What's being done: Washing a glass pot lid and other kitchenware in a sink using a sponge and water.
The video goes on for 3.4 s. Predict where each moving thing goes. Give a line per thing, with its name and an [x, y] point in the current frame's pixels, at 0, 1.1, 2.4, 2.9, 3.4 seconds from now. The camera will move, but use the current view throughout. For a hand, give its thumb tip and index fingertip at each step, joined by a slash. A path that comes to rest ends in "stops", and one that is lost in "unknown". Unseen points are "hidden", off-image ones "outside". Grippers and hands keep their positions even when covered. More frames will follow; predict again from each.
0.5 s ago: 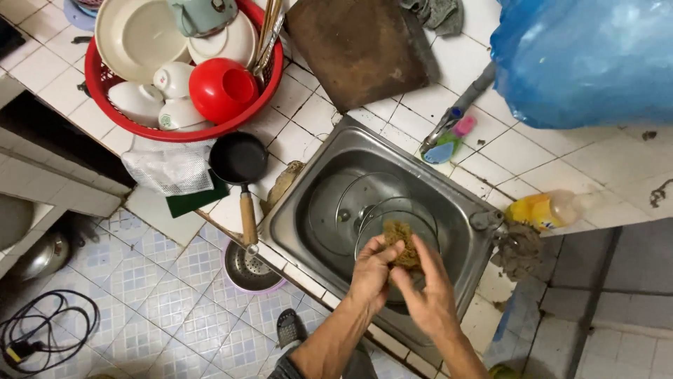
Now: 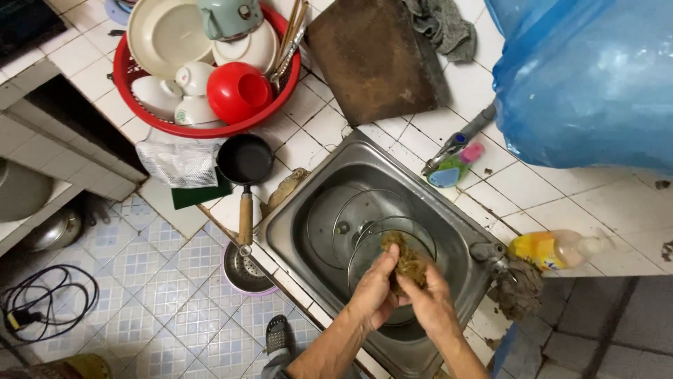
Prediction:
brown scrubbing sponge: [406, 260] [397, 221] [455, 170] [439, 207] [455, 190]
left hand: [394, 245]/[408, 255] [389, 205]/[393, 210] [450, 176]/[440, 161] [434, 191]/[438, 196] [427, 171]/[439, 177]
right hand: [402, 277]/[403, 258] [487, 180]/[507, 158] [491, 177]/[467, 148] [451, 202]/[456, 190] [444, 192]/[457, 188]

